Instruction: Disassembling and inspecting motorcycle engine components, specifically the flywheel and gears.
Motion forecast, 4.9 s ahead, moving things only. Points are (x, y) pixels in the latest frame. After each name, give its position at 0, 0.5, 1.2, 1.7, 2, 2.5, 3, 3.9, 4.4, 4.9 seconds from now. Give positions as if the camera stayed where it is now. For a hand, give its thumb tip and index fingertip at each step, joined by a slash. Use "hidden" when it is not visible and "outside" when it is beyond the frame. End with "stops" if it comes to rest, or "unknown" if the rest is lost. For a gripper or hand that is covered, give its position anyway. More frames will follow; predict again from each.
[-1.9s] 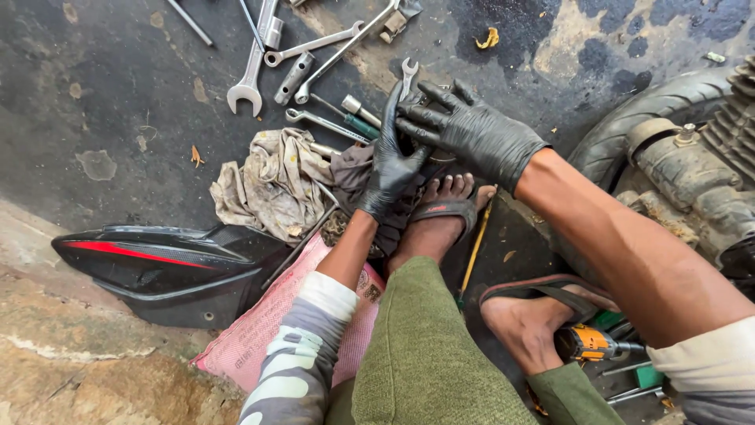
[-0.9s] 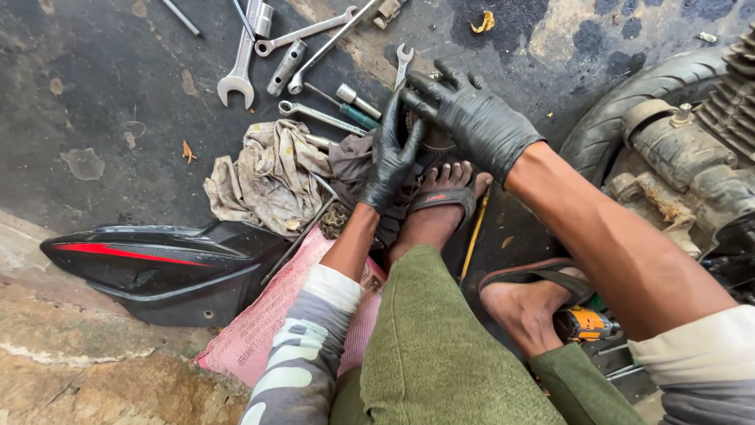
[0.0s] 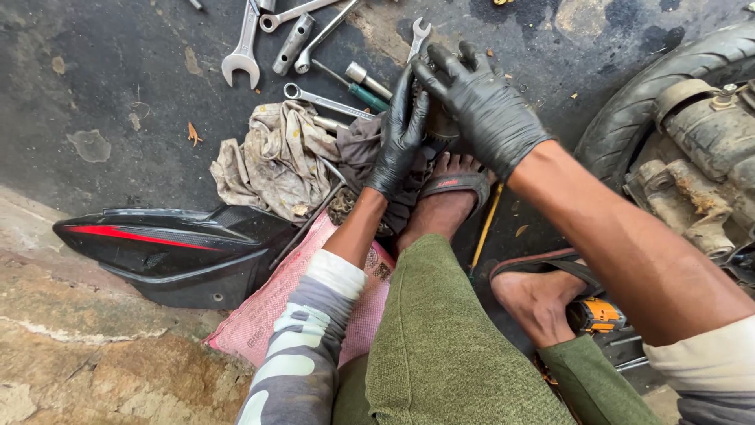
toothed steel starter gear: (445, 111) (449, 109) (448, 107) (452, 97) (449, 109) (447, 111) (447, 109) (454, 109) (469, 105) (468, 102)
left hand: (425, 96)/(412, 63) (427, 105)/(415, 71) (434, 105)/(419, 63) (433, 100)/(422, 58) (431, 103)/(420, 67) (430, 102)/(414, 67) (427, 104)/(416, 67) (446, 125)/(475, 43) (454, 126)/(467, 55) (469, 135)/(464, 50)
right hand: (462, 127)/(415, 63) (456, 120)/(409, 82) (448, 143)/(434, 57) (430, 138)/(472, 37) (457, 145)/(427, 57) (466, 122)/(414, 69) (433, 156)/(436, 53) (491, 168)/(534, 69) (503, 164)/(524, 125) (496, 155)/(516, 113)

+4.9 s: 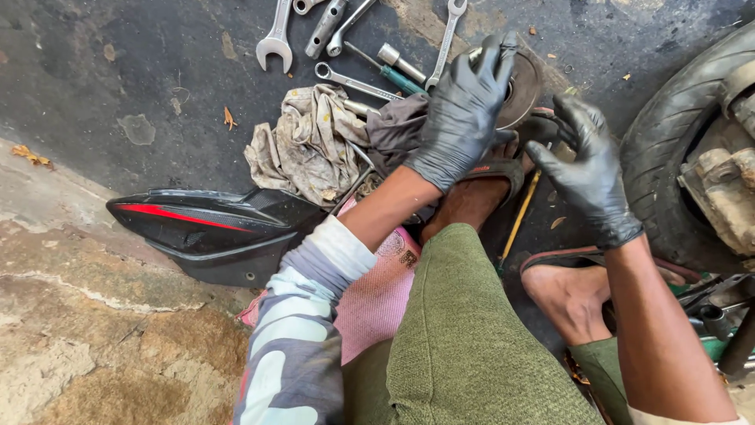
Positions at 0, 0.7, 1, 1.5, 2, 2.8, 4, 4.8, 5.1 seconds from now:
toothed steel starter gear: (505, 90) (500, 103) (500, 102) (507, 96) (494, 92) (482, 87) (522, 82) (484, 96) (486, 97)
left hand: (505, 125)/(504, 32) (507, 85)/(556, 84) (529, 98)/(551, 75) (472, 84)/(550, 56) (484, 112)/(476, 30) (446, 137)/(427, 96) (460, 129)/(459, 82) (437, 116)/(442, 82) (452, 118)/(447, 85)
right hand: (533, 148)/(559, 101) (537, 147)/(563, 103) (546, 140)/(565, 101) (551, 134)/(571, 94) (503, 73)/(520, 22) (466, 30)/(477, 23) (497, 144)/(516, 14) (464, 145)/(475, 43) (464, 143)/(466, 47)

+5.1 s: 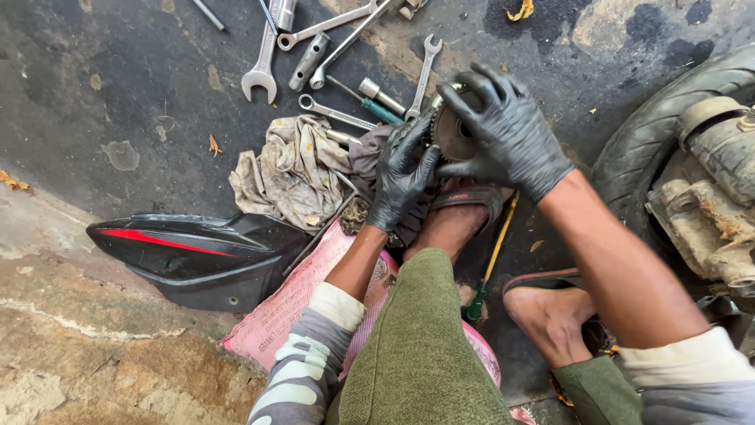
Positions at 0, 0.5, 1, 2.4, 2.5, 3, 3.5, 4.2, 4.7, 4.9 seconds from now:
left hand: (434, 146)/(429, 116) (410, 142)/(416, 116) (416, 150)/(419, 125) (411, 144)/(411, 109) (412, 143)/(411, 111) (412, 152)/(406, 117) (416, 149)/(412, 115) (416, 154)/(407, 119) (415, 147)/(410, 107) (426, 144)/(414, 105)
right hand: (446, 169)/(444, 83) (426, 111)/(419, 88) (433, 98)/(426, 63) (462, 46)/(469, 34) (463, 43)/(475, 40) (406, 90)/(415, 66) (424, 83)/(435, 49) (402, 110)/(401, 76) (427, 56)/(429, 26) (501, 18)/(497, 2)

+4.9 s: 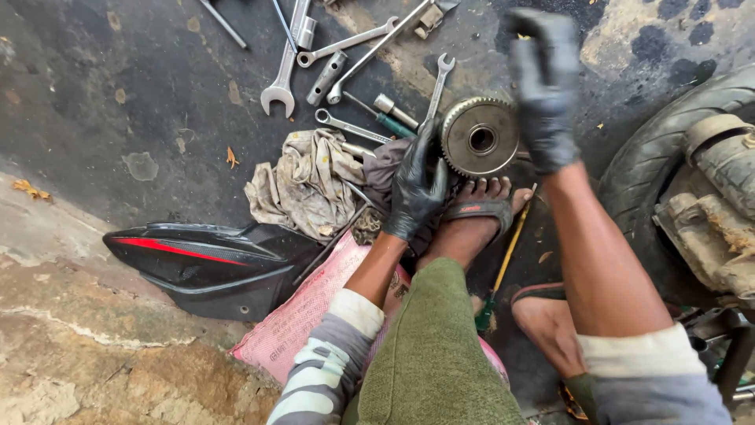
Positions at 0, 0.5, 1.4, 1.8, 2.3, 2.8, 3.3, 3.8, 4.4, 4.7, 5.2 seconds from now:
toothed steel starter gear: (481, 139) (491, 139) (495, 144) (494, 140) (487, 142) (490, 143) (495, 134) (404, 154) (405, 175) (405, 185) (405, 185)
left hand: (441, 159)/(430, 122) (471, 159)/(516, 87) (493, 185)/(508, 92) (475, 181)/(528, 95) (490, 179)/(488, 91) (484, 183)/(498, 92) (503, 182)/(484, 83) (422, 192)/(373, 112) (468, 205)/(432, 120) (480, 150)/(476, 81) (489, 170)/(478, 84)
right hand: (518, 40)/(515, 25) (542, 157)/(561, 119) (503, 182)/(515, 122) (491, 178)/(529, 117) (525, 154)/(500, 119) (504, 177)/(517, 114) (524, 144)/(525, 116) (518, 134)/(520, 123) (494, 123)/(500, 117) (486, 137)/(488, 124) (574, 119)/(564, 116)

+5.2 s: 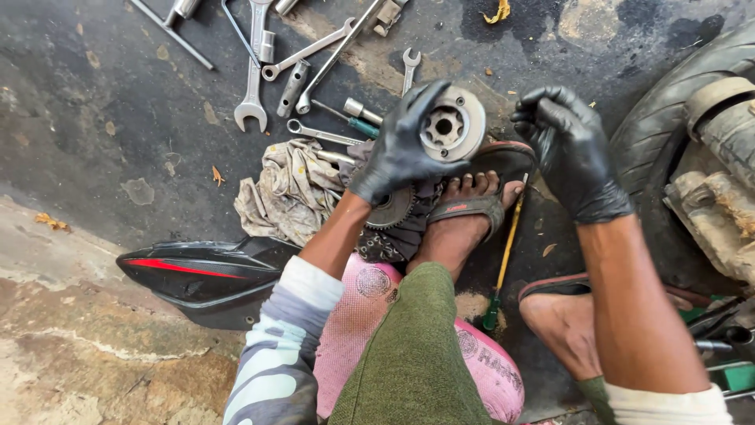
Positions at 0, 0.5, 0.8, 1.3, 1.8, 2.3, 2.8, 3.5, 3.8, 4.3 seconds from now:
round metal flywheel: (447, 124) (452, 165) (442, 169) (370, 189) (422, 148) (477, 116) (517, 75) stops
long yellow screwdriver with green handle: (505, 257) (505, 257) (505, 257) (505, 257) (505, 257) (505, 257) (505, 257) (521, 237) (590, 201) (625, 173)
left hand: (466, 165)/(442, 77) (465, 196)/(447, 119) (453, 211)/(433, 125) (366, 219)/(345, 143) (436, 189)/(412, 106) (438, 161)/(491, 82) (487, 107)/(492, 76) (397, 112)/(408, 119) (400, 73)/(408, 80) (469, 76)/(466, 66)
right hand: (543, 104)/(532, 102) (511, 115)/(500, 115) (535, 137)/(523, 130) (433, 111)/(431, 95) (471, 100)/(468, 99) (551, 171)/(552, 161) (532, 129)/(535, 119) (516, 222)/(519, 215) (524, 151)/(517, 138) (527, 152)/(527, 153)

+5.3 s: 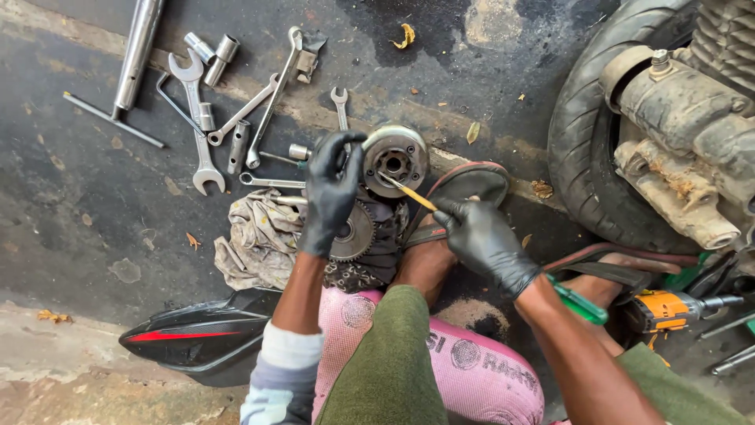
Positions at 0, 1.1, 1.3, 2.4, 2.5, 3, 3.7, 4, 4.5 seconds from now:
round metal flywheel: (394, 161) (389, 161) (392, 155) (401, 155) (396, 153) (382, 153) stops
long yellow screwdriver with green handle: (490, 244) (458, 65) (485, 91) (524, 220) (502, 224) (543, 182) (540, 177) (522, 222) (501, 228)
left hand: (360, 149)/(364, 140) (380, 205)/(376, 126) (383, 201)/(375, 121) (389, 201)/(382, 118) (393, 199)/(373, 116) (394, 192)/(363, 115) (384, 198)/(378, 114) (357, 162)/(336, 155) (370, 159)/(345, 134)
right hand: (442, 218)/(435, 206) (416, 123)/(423, 125) (430, 145)/(441, 145) (451, 204)/(442, 190) (452, 205)/(429, 181) (449, 164)/(443, 167) (459, 164)/(454, 166) (473, 199)/(461, 186) (499, 219)/(501, 215)

